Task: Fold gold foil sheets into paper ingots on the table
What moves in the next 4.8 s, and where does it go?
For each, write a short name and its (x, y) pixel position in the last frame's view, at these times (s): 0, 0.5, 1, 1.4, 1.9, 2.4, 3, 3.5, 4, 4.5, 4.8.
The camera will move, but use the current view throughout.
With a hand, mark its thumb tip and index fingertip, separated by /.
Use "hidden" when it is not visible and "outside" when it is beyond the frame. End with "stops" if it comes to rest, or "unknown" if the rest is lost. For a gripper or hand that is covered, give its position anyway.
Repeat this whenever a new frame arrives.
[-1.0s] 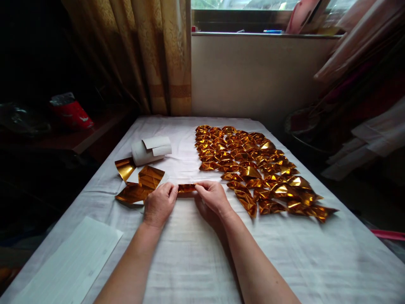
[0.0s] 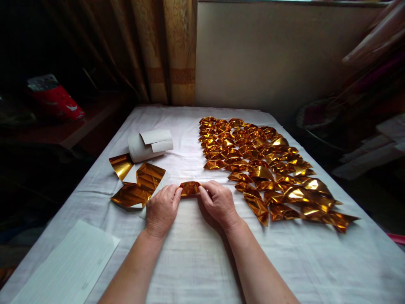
gold foil ingot: (190, 188) (190, 189) (192, 188) (197, 192) (217, 175) stops
white-backed gold foil sheet: (140, 187) (140, 187) (140, 187) (140, 187) (140, 187) (140, 187) (140, 187) (140, 187) (142, 178) (144, 173) (170, 185)
left hand: (179, 189)/(177, 193) (179, 188)/(178, 193) (181, 189)/(181, 191) (188, 194)/(185, 194) (186, 193)/(185, 195) (183, 191)/(184, 194) (183, 191)/(184, 194) (178, 189)/(180, 191) (153, 190)/(150, 187) (146, 183)/(148, 183) (162, 178)/(163, 178)
right hand: (201, 188)/(198, 193) (201, 188)/(199, 190) (204, 187)/(203, 189) (206, 186)/(203, 188) (227, 172)/(224, 173) (223, 175)/(221, 178) (225, 172)/(222, 169) (221, 173)/(218, 175) (226, 168)/(223, 167) (216, 172)/(211, 171) (202, 176)/(202, 165)

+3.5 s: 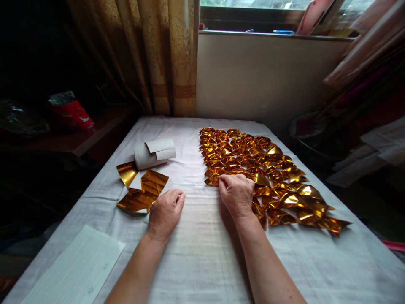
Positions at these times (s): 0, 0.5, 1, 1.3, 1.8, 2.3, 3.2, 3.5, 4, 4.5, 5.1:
white-backed gold foil sheet: (144, 193) (147, 184) (149, 179) (175, 190) (173, 195) (184, 204) (184, 231) (184, 225) stops
left hand: (181, 194)/(182, 197) (156, 196)/(154, 193) (152, 188)/(152, 189) (169, 182)/(167, 184) (162, 183)/(159, 179) (174, 203)/(175, 188) (174, 223)/(177, 226) (174, 213)/(174, 215) (175, 213)/(175, 213) (173, 214)/(175, 215) (176, 210)/(174, 208)
right hand: (221, 179)/(218, 181) (225, 174)/(222, 174) (216, 178)/(212, 177) (204, 182)/(203, 171) (203, 213)/(185, 188) (194, 229)/(191, 217) (198, 225)/(198, 231) (197, 212)/(194, 206) (197, 212)/(197, 210) (197, 212)/(197, 210) (197, 210)/(196, 214)

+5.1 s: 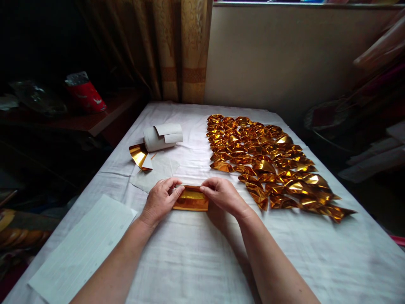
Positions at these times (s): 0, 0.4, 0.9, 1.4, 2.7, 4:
left hand: (182, 187)/(180, 186) (180, 187)/(180, 188) (180, 187)/(182, 187) (182, 197)/(184, 190) (193, 202)/(184, 189) (186, 214)/(190, 207)
right hand: (202, 188)/(200, 193) (202, 188)/(200, 193) (201, 185)/(202, 188) (199, 190)/(196, 193) (204, 203)/(202, 197) (205, 203)/(202, 198)

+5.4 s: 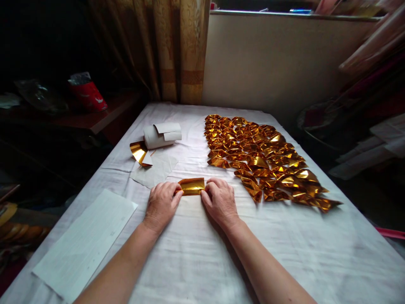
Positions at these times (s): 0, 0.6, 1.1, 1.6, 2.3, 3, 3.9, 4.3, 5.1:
white-backed gold foil sheet: (191, 187) (189, 187) (192, 185) (191, 187) (191, 186) (193, 187) (194, 200) (197, 209) (195, 206)
left hand: (181, 192)/(180, 192) (180, 192)/(179, 193) (197, 210)/(201, 196) (180, 206)/(185, 193) (176, 191)/(176, 186) (174, 193)/(176, 193) (182, 195)/(181, 176) (181, 203)/(185, 179) (197, 183)/(207, 165)
right hand: (204, 190)/(205, 192) (190, 208)/(190, 190) (197, 209)/(200, 188) (199, 206)/(200, 188) (202, 202)/(200, 188) (204, 201)/(201, 190) (215, 192)/(216, 176) (210, 194)/(207, 189) (211, 196)/(208, 179)

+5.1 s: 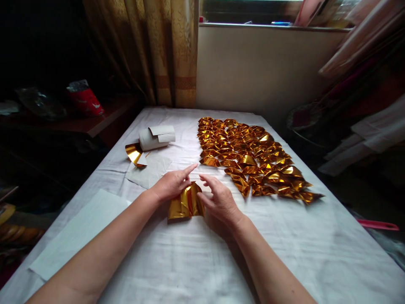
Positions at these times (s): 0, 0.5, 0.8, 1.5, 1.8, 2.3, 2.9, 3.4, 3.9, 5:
white-backed gold foil sheet: (187, 203) (196, 202) (197, 202) (191, 190) (190, 189) stops
left hand: (189, 182)/(198, 164) (198, 183)/(210, 176) (194, 189)/(194, 191) (194, 209)/(195, 200) (186, 205)/(186, 206) (180, 196)/(182, 185) (188, 203)/(192, 197) (186, 205)/(192, 198) (184, 213)/(190, 201) (179, 199)/(180, 189)
right hand: (201, 193)/(198, 177) (211, 189)/(207, 189) (211, 191)/(206, 192) (207, 195)/(204, 196) (204, 201)/(201, 203) (201, 189)/(203, 192) (199, 189)/(201, 184) (203, 191)/(202, 183) (208, 192)/(199, 187) (203, 192)/(204, 188)

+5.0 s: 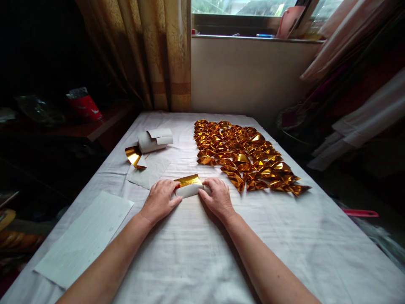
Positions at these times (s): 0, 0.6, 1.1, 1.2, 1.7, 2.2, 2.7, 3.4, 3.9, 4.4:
white-backed gold foil sheet: (188, 186) (188, 185) (188, 186) (190, 189) (190, 193) (186, 197) (190, 200) (192, 193) (190, 191) (193, 194)
left hand: (179, 197)/(180, 187) (178, 196)/(177, 194) (178, 189)/(177, 188) (178, 187)/(177, 186) (183, 190)/(183, 193) (180, 190)/(179, 185) (186, 199)/(191, 195) (187, 201)/(193, 197) (188, 203)/(193, 197) (191, 211)/(193, 197)
right hand: (202, 189)/(202, 186) (200, 189)/(203, 191) (204, 184)/(205, 186) (206, 184)/(206, 185) (204, 183)/(203, 187) (198, 187)/(196, 180) (199, 188)/(199, 175) (200, 186)/(197, 182) (197, 184)/(193, 182) (204, 188)/(200, 184)

